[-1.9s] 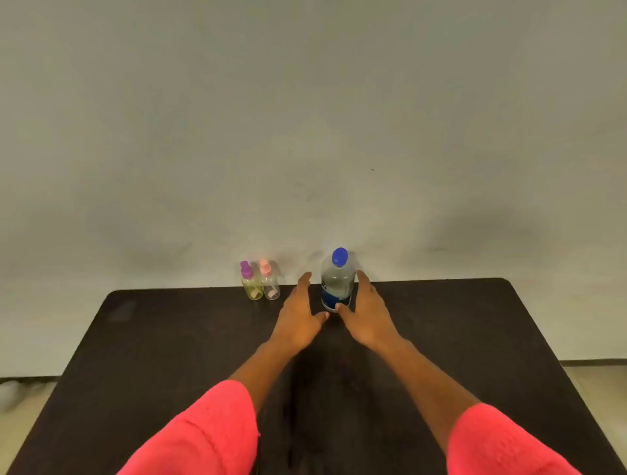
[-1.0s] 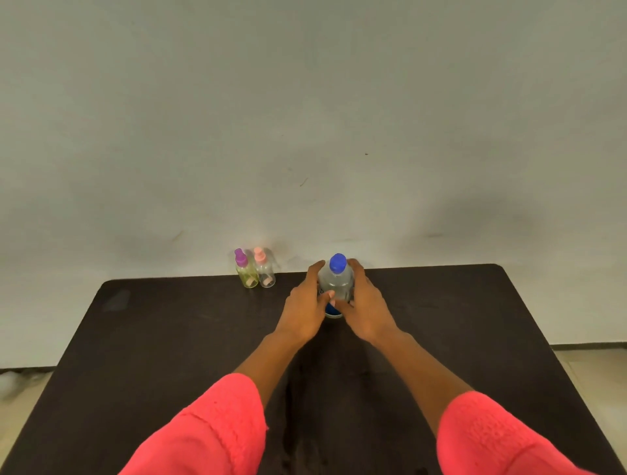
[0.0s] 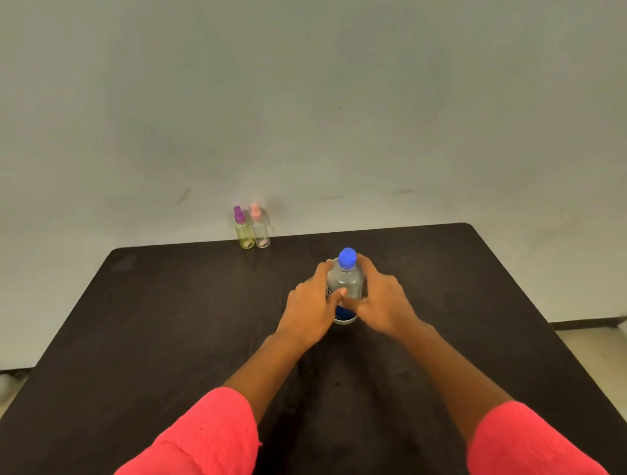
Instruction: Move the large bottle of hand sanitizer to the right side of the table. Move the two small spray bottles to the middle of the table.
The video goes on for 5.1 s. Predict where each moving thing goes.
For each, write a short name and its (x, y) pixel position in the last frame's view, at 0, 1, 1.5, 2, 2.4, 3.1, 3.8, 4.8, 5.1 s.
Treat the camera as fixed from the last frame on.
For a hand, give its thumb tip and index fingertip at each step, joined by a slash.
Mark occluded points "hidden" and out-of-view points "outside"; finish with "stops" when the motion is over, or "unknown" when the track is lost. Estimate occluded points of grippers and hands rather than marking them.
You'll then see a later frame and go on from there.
large clear bottle with blue label: (345, 291) (368, 374) (372, 376) (381, 366) (385, 358) stops
blue bottle cap: (348, 259) (376, 331) (381, 334) (392, 326) (394, 333) stops
small clear spray bottle: (261, 233) (261, 233) (261, 233) (261, 233) (261, 233) (261, 233) (261, 233) (261, 274) (268, 314)
pink spray nozzle with tube: (256, 211) (256, 211) (256, 211) (256, 211) (256, 211) (256, 211) (256, 211) (259, 249) (266, 285)
small yellowish spray bottle: (245, 235) (245, 235) (245, 235) (245, 235) (245, 235) (245, 235) (245, 235) (240, 282) (244, 332)
purple spray nozzle with tube: (239, 214) (239, 214) (239, 214) (239, 214) (239, 214) (239, 214) (239, 214) (238, 256) (244, 295)
left hand: (345, 284)/(337, 257) (374, 376)/(358, 340) (381, 381)/(361, 344) (389, 381)/(369, 332) (346, 394)/(326, 335) (280, 322)/(260, 285) (250, 247)/(236, 228) (248, 277)/(241, 263) (253, 318)/(247, 297)
right hand: (333, 296)/(344, 255) (363, 388)/(362, 340) (369, 391)/(366, 344) (378, 387)/(379, 317) (368, 400)/(409, 292) (276, 322)/(276, 294) (266, 253)/(283, 231) (261, 278)/(266, 263) (268, 319)/(273, 298)

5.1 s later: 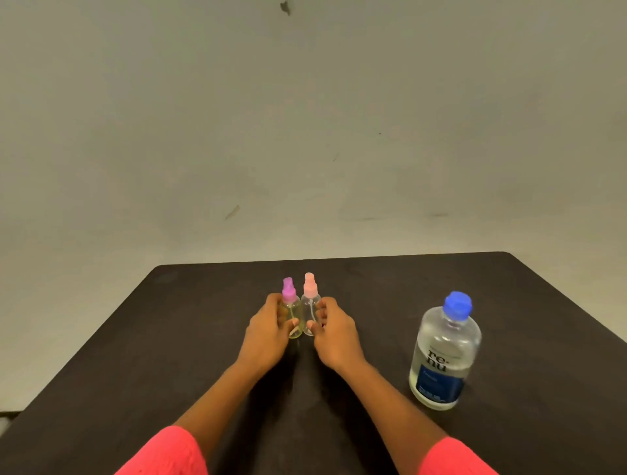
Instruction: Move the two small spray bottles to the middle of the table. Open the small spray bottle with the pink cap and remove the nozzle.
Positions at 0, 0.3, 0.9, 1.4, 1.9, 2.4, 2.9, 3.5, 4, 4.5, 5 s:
small clear spray bottle: (311, 316) (327, 360) (347, 370) (347, 377) (358, 379) (354, 384) (354, 388) (355, 390) (353, 391) (362, 397) (360, 397)
pink spray nozzle with tube: (310, 285) (325, 324) (344, 333) (345, 335) (355, 339) (362, 352) (369, 356) (380, 367) (388, 363) (401, 367) (401, 371)
small yellowish spray bottle: (292, 318) (305, 364) (326, 379) (337, 389) stops
purple spray nozzle with tube: (289, 290) (300, 325) (315, 334) stops
left hand: (295, 319)/(290, 298) (308, 359)/(304, 334) (324, 375)/(315, 336) (304, 373)/(282, 320) (349, 379)/(328, 334) (373, 387)/(355, 346) (376, 392)/(368, 370) (378, 393)/(363, 358) (375, 394)/(364, 356) (383, 402)/(372, 363) (381, 403)/(371, 361)
right hand: (310, 323)/(314, 303) (322, 363)/(331, 348) (335, 376)/(352, 335) (340, 330)/(340, 302) (346, 342)/(349, 336) (348, 370)/(346, 345) (348, 368)/(342, 335) (372, 365)/(368, 362) (364, 373)/(365, 351) (375, 363)/(381, 366) (381, 391)/(372, 358)

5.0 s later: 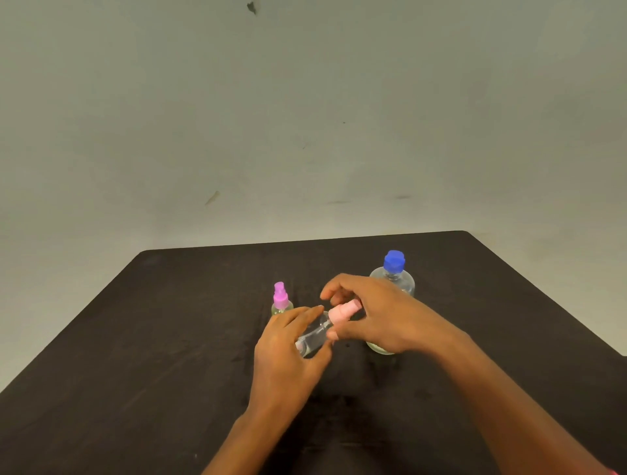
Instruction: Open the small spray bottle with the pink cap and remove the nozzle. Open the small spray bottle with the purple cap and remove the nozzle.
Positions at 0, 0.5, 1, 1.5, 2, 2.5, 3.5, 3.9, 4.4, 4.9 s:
small clear spray bottle: (313, 337) (317, 336) (317, 335) (320, 333) (322, 332) (331, 329) (331, 331) (325, 336) (322, 348) (322, 348)
pink spray nozzle with tube: (344, 311) (343, 313) (346, 308) (361, 299) (362, 300) (473, 252) (449, 339) (438, 341) (438, 351) hidden
left hand: (330, 341)/(322, 307) (332, 337)/(325, 306) (332, 336)/(323, 304) (334, 337)/(325, 303) (341, 334)/(329, 302) (343, 336)/(331, 305) (340, 334)/(328, 309) (334, 337)/(318, 311) (338, 333)/(311, 306) (298, 320)/(269, 294)
right hand: (326, 327)/(322, 303) (325, 295)/(342, 310) (332, 310)/(330, 306) (350, 311)/(335, 299) (335, 304)/(337, 296) (449, 264)/(445, 248) (436, 338)/(456, 315) (427, 323)/(447, 316) (433, 256)/(463, 227) (293, 278)/(290, 245)

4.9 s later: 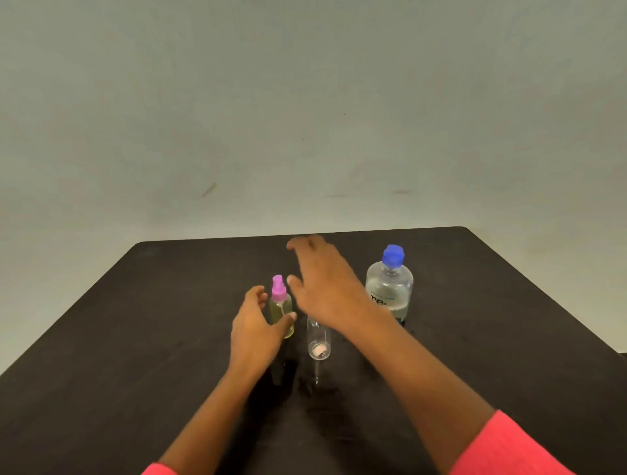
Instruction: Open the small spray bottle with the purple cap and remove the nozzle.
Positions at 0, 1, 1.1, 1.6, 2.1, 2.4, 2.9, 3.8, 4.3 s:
small yellowish spray bottle: (282, 316) (267, 325) (266, 328) (262, 331) (269, 331) stops
purple spray nozzle with tube: (278, 288) (276, 292) (279, 300) (276, 302) (285, 296) (284, 294) (287, 296) (287, 305) (293, 297)
left hand: (295, 315)/(266, 287) (283, 325)/(271, 288) (284, 330)/(279, 298) (280, 331)/(272, 301) (288, 330)/(283, 305) (285, 328)/(281, 302) (289, 329)/(284, 299) stops
right hand: (290, 272)/(288, 239) (261, 307)/(264, 295) (276, 311)/(262, 303) (269, 324)/(257, 302) (259, 301)/(279, 297) (254, 304)/(272, 292) (274, 304)/(277, 299) (271, 318)/(271, 301) (299, 303)/(272, 304)

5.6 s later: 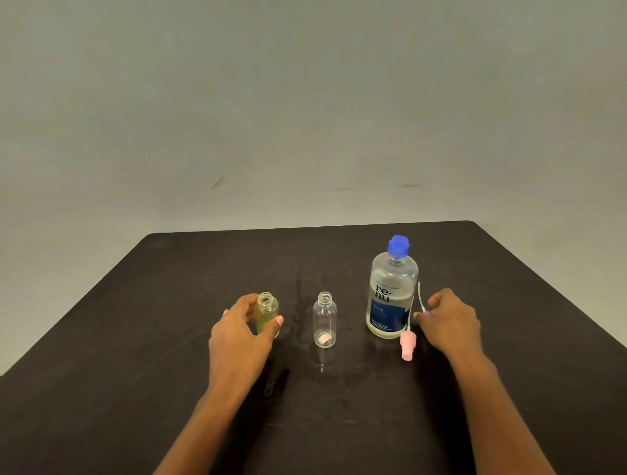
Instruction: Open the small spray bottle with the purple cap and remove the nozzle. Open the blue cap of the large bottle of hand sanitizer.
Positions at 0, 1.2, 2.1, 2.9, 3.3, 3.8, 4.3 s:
large clear bottle with blue label: (392, 296) (392, 296) (391, 293) (388, 293) (339, 303) (330, 306) (326, 308)
blue bottle cap: (398, 246) (398, 246) (398, 246) (394, 247) (339, 256) (330, 258) (329, 258)
small clear spray bottle: (324, 322) (324, 322) (324, 322) (294, 308) hidden hidden hidden
small yellowish spray bottle: (266, 315) (246, 320) stops
left hand: (278, 318)/(263, 298) (271, 321)/(235, 295) (361, 332)/(315, 259) (318, 320)/(278, 262) (353, 321)/(303, 253) (352, 298)/(322, 266) (350, 299)/(321, 271)
right hand: (417, 313)/(430, 305) (385, 255)/(397, 237) (365, 278)/(391, 240) (362, 275)/(392, 234) (311, 285)/(336, 241) (310, 249)/(331, 240) (315, 268)/(300, 247)

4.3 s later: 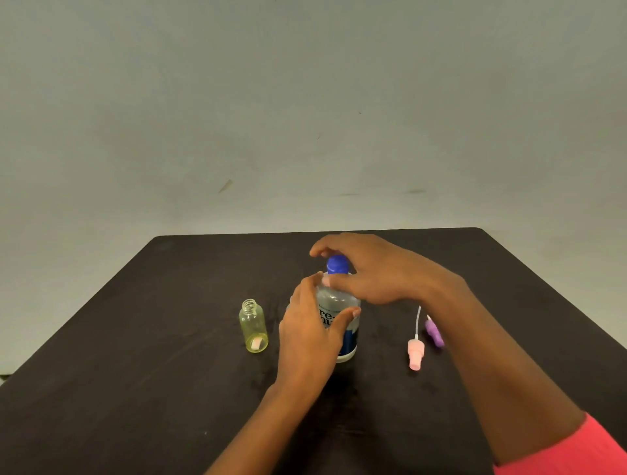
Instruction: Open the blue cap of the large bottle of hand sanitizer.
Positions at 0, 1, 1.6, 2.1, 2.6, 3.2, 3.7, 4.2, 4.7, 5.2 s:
blue bottle cap: (338, 265) (339, 263) (339, 263) (336, 265) (335, 265) (337, 266) (339, 265) (375, 235) (405, 293) (399, 307)
right hand: (324, 275)/(309, 254) (315, 265)/(310, 240) (323, 266)/(320, 253) (323, 270)/(320, 273) (316, 270)/(326, 267) (334, 278)/(308, 268) (327, 277)/(311, 256) (360, 245)/(361, 232) (394, 295)/(403, 271) (382, 286)/(377, 257)

